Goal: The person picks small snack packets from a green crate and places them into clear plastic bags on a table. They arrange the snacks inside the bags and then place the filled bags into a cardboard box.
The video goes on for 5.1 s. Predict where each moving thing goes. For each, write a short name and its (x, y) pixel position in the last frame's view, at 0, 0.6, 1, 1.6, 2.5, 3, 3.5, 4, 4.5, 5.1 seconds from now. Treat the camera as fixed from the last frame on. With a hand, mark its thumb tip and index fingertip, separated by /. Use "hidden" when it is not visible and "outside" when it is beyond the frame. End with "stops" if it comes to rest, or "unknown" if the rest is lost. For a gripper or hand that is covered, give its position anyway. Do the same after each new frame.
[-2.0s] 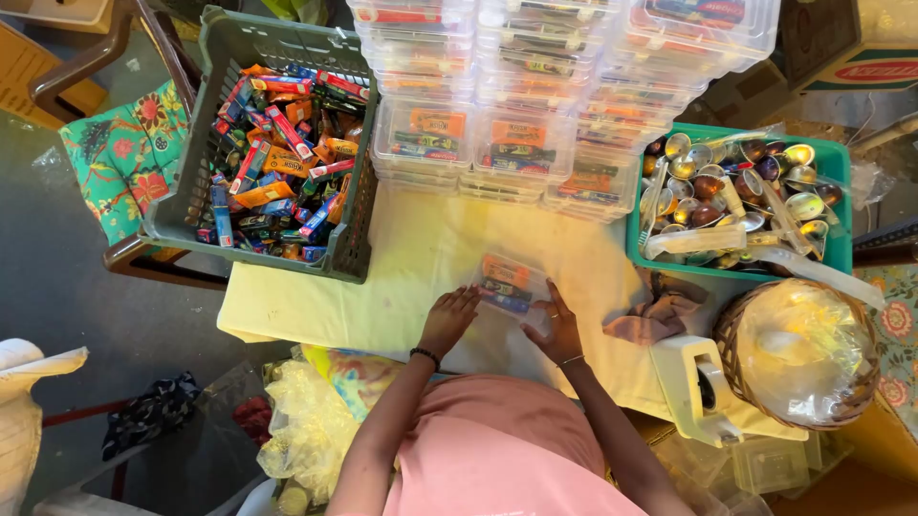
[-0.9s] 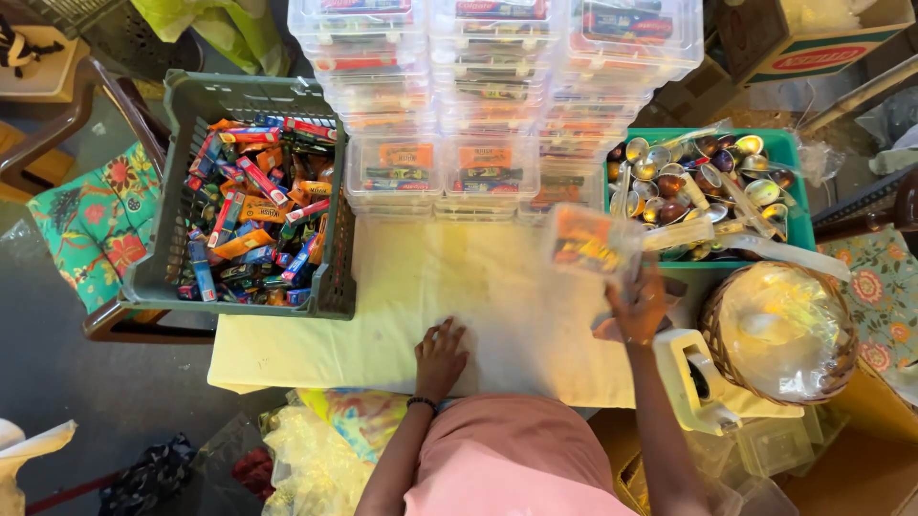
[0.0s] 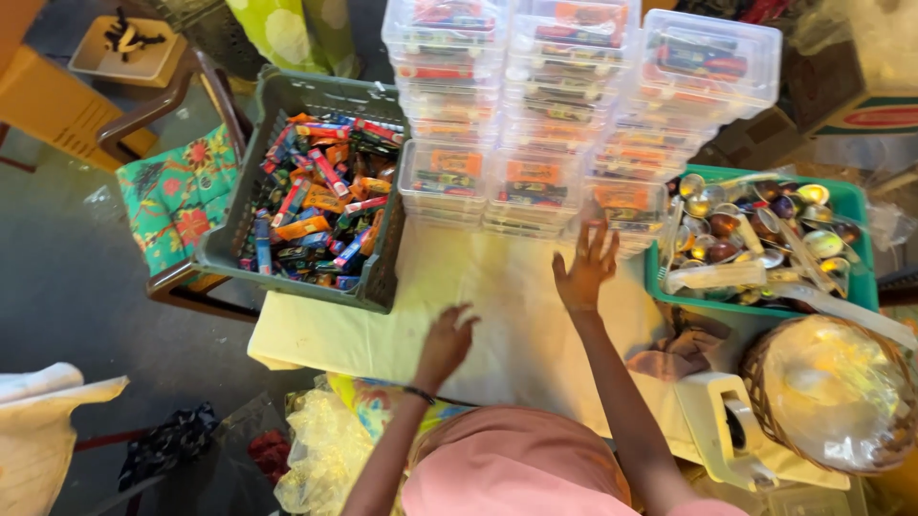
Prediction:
small orange packet: hidden hidden hidden hidden hidden (304, 222) (308, 221) (311, 219) (361, 217) (349, 217)
left hand: (469, 334)/(476, 321) (372, 222)/(364, 206) (333, 237)/(307, 221) (338, 238)/(329, 224) (337, 225)/(337, 224) (310, 204)/(308, 187) (357, 236)/(341, 225) (324, 206)/(320, 198) (375, 223)/(360, 227) (367, 235)/(364, 232)
right hand: (552, 254)/(583, 221) (564, 391)/(571, 357) (565, 384)/(575, 351) (569, 380)/(580, 347) (567, 381)/(579, 349) (565, 385)/(577, 352) stops

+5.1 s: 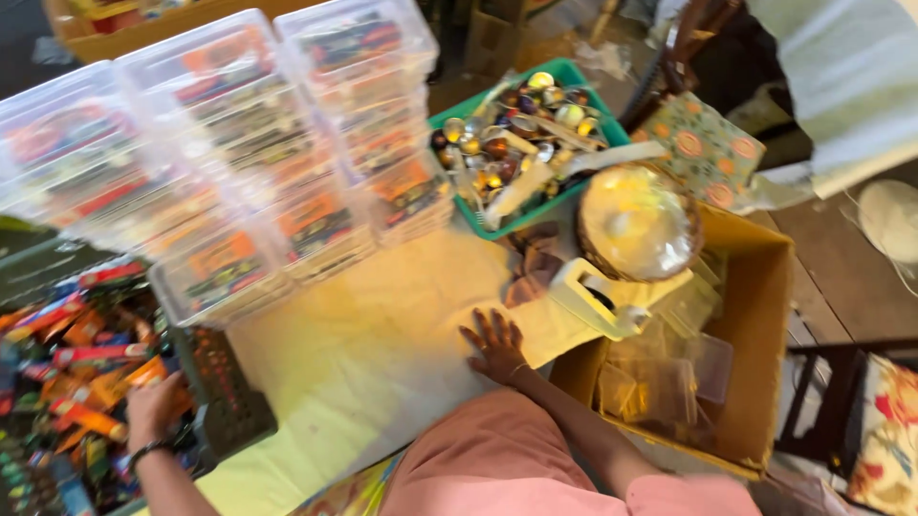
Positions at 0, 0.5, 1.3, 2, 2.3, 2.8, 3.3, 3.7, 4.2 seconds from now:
small red and blue carton: hidden (95, 346) (320, 358) (405, 340) (407, 338) (397, 324) (384, 341) (371, 358) (371, 358)
dark green sachet: hidden hidden (290, 350) (391, 322) (394, 320) (396, 331) (397, 342) (397, 342) (382, 331)
small orange packet: (146, 374) (94, 383) (325, 379) (415, 350) (416, 347) (410, 328) (418, 365) stops
clear plastic bag: hidden hidden hidden (633, 169) (640, 150) (445, 251) (407, 307) (375, 329) (330, 343)
left hand: (185, 374)/(182, 371) (110, 377)/(80, 362) (336, 363)/(324, 341) (415, 356)/(413, 331) (418, 354)/(415, 330) (421, 333)/(375, 315) (389, 315)/(389, 308) (357, 356)/(360, 350) (358, 392)/(344, 385)
right hand: (467, 361)/(462, 327) (580, 224)/(598, 202) (592, 172)/(625, 165) (593, 160)/(624, 149) (591, 145)/(626, 129) (468, 240)/(466, 213) (426, 297)/(428, 248) (388, 301)/(378, 301) (392, 346)/(371, 306)

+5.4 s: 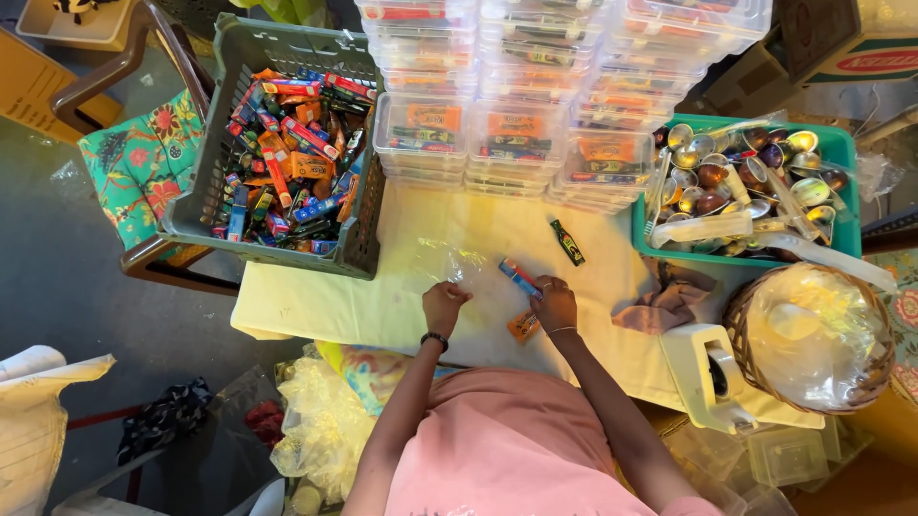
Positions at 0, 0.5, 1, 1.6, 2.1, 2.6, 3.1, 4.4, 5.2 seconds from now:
small red and blue carton: (519, 278) (508, 282) (511, 284) (495, 291) (468, 275) (456, 281) (456, 282) (471, 267) (484, 255)
dark green sachet: (567, 242) (567, 242) (567, 242) (567, 242) (567, 242) (567, 242) (567, 242) (567, 260) (551, 307)
clear plastic bag: (456, 264) (459, 261) (462, 263) (462, 270) (468, 264) (469, 263) (472, 263) (493, 270) (505, 264)
left hand: (470, 295)/(458, 293) (463, 283)/(457, 286) (463, 287)/(458, 289) (480, 295)/(477, 291) (500, 308)/(499, 301) (462, 271)/(457, 262) (468, 271)/(464, 261) (489, 326)/(489, 272) (499, 302)/(507, 269)
right hand: (531, 297)/(535, 284) (519, 290)/(521, 277) (516, 291)/(520, 279) (495, 293)/(490, 283) (496, 294)/(488, 278) (484, 306)/(477, 289) (482, 310)/(480, 291) (563, 272)/(586, 229) (580, 308)/(575, 309)

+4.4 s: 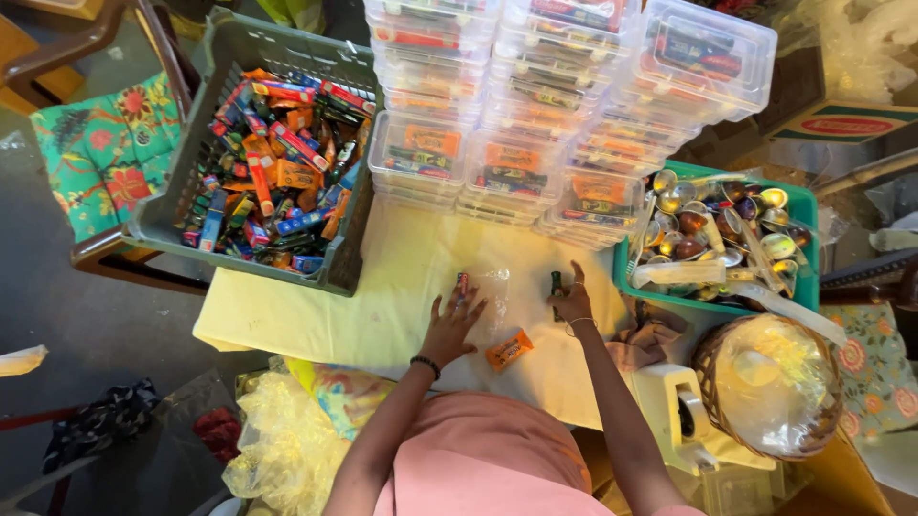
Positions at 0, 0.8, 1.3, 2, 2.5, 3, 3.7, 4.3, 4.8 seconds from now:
small red and blue carton: (462, 290) (474, 278) (476, 285) (485, 281) (486, 278) (482, 277) (484, 282) (463, 303) (463, 303)
dark green sachet: (556, 290) (538, 336) (514, 316) (474, 286) (476, 280) (472, 282) (475, 286) (472, 298) (472, 298)
small orange packet: (508, 350) (508, 350) (508, 350) (508, 350) (526, 337) (519, 306) (490, 291) stops
left hand: (475, 351)/(480, 297) (486, 326)/(497, 294) (503, 322)/(504, 288) (506, 321)/(505, 291) (507, 320)/(509, 290) (507, 319)/(515, 293) (505, 331)/(509, 301) (474, 350)/(487, 326) (459, 367)/(466, 338)
right hand: (551, 300)/(576, 260) (566, 339)/(561, 339) (524, 321)/(516, 314) (510, 326)/(528, 309) (533, 343)/(541, 349) (526, 313)/(534, 308) (547, 313)/(557, 312) (549, 335)/(537, 320) (549, 327)/(540, 315)

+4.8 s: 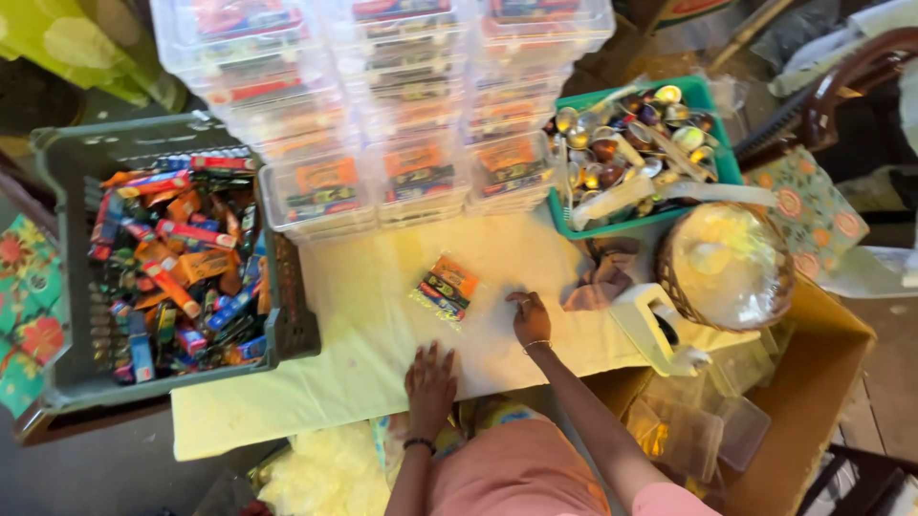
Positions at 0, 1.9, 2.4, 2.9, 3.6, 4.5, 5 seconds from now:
clear plastic box with hinged lid: hidden hidden hidden hidden (525, 318) (500, 324) (485, 332)
left hand: (454, 379)/(449, 349) (483, 408)/(458, 379) (483, 401)/(453, 380) (488, 373)/(483, 378) (446, 363)/(427, 341) (501, 349)/(488, 329) (469, 349)/(464, 337)

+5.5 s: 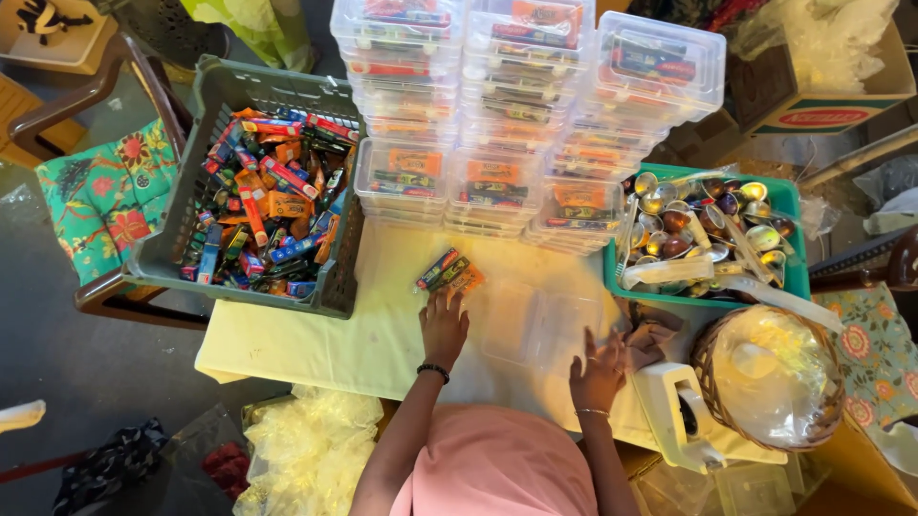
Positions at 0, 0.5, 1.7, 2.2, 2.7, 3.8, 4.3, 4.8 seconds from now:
small red and blue carton: (438, 268) (438, 268) (428, 281) (447, 303) (499, 311) (495, 313) (494, 312) (488, 315)
dark green sachet: (449, 274) (449, 274) (442, 286) (462, 303) (511, 313) (503, 317) stops
small orange packet: (463, 282) (463, 282) (457, 292) (478, 306) (526, 318) (517, 319) stops
clear plastic bag: (452, 277) (452, 277) (445, 290) (466, 310) (513, 319) (507, 319) stops
left hand: (466, 313)/(459, 299) (516, 354)/(508, 323) (412, 276)/(411, 278) (427, 302)/(427, 303) (483, 309)/(483, 311) (489, 328)/(491, 297) (482, 326)/(488, 306) (484, 335)/(478, 298)
right hand: (576, 360)/(587, 329) (544, 352)/(573, 328) (461, 303)/(461, 301) (489, 313)/(491, 315) (537, 326)/(541, 329) (518, 350)/(532, 305) (520, 347)/(530, 306) (555, 343)/(602, 328)

